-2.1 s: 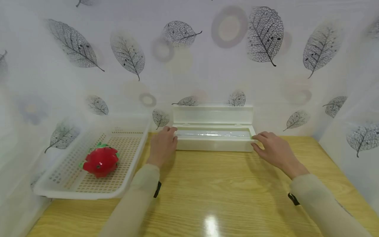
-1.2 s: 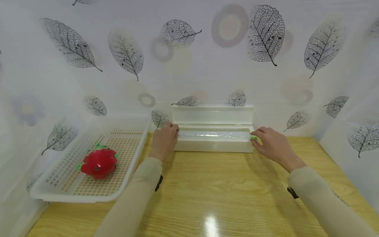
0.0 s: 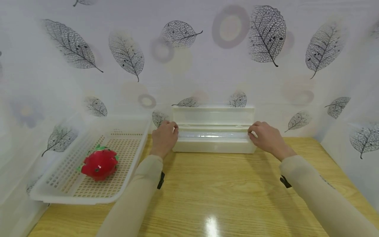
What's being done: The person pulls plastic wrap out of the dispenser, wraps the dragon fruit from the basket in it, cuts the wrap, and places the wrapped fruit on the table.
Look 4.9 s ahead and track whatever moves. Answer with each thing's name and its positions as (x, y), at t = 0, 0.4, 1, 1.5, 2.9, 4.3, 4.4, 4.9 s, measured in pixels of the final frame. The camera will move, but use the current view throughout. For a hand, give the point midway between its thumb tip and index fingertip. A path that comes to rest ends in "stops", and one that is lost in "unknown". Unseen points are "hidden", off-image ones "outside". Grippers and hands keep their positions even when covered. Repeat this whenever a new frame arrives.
left hand: (177, 128) (177, 129) (176, 129) (176, 127) (173, 125) (174, 122) stops
right hand: (249, 135) (249, 133) (249, 128) (249, 127) (251, 125) (253, 121) stops

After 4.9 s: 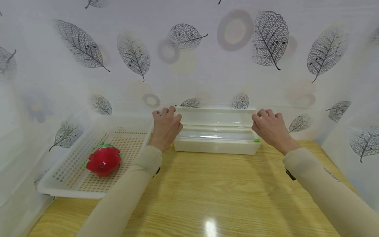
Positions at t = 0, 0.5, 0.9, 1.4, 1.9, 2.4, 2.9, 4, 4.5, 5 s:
left hand: (178, 121) (178, 120) (178, 119) (177, 118) (176, 119) (176, 117) (176, 114) (176, 109) stops
right hand: (256, 122) (258, 122) (259, 121) (260, 118) (260, 116) (261, 115) (262, 114) (263, 112) stops

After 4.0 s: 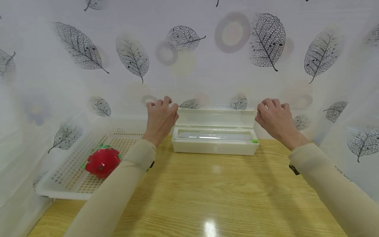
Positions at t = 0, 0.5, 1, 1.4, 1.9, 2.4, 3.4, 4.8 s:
left hand: (175, 110) (175, 109) (175, 108) (175, 109) (175, 108) (174, 106) (174, 104) (173, 99)
right hand: (261, 112) (261, 111) (262, 110) (262, 109) (262, 108) (263, 106) (265, 104) (267, 101)

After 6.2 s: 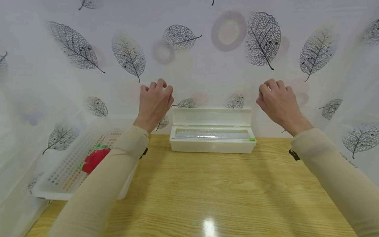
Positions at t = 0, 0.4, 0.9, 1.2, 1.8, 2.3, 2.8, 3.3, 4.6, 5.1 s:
clear plastic wrap: (214, 115) (214, 114) (214, 114) (214, 114) (215, 112) (215, 112) (214, 111) (215, 109) (216, 107) (216, 105)
left hand: (169, 94) (169, 92) (169, 90) (169, 89) (168, 87) (169, 85) (169, 84) (168, 83) (168, 81) (166, 77)
right hand: (263, 94) (263, 92) (264, 90) (265, 89) (265, 87) (266, 86) (267, 85) (268, 83) (269, 80) (271, 75)

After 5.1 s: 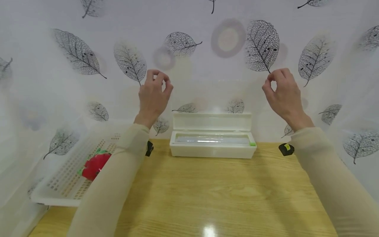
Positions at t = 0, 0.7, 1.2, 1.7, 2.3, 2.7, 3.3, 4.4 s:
clear plastic wrap: (216, 110) (216, 108) (216, 107) (216, 106) (217, 104) (216, 103) (217, 102) (216, 99)
left hand: (167, 82) (167, 79) (167, 75) (167, 74) (168, 71) (168, 70) (167, 68) (166, 62)
right hand: (270, 80) (271, 77) (272, 75) (273, 72) (272, 68) (272, 66) (273, 63) (274, 58)

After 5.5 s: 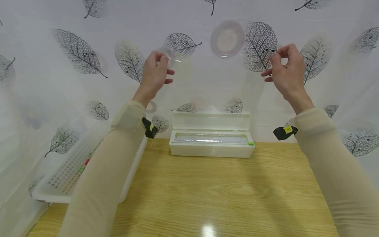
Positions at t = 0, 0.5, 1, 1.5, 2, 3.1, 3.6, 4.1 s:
clear plastic wrap: (216, 97) (216, 96) (216, 95) (217, 98) (217, 104) (217, 116) (216, 121) (215, 127)
left hand: (166, 58) (166, 56) (165, 54) (162, 60) (161, 72) (161, 97) (162, 101) (162, 113)
right hand: (275, 55) (276, 53) (278, 51) (281, 58) (288, 69) (286, 93) (279, 101) (276, 111)

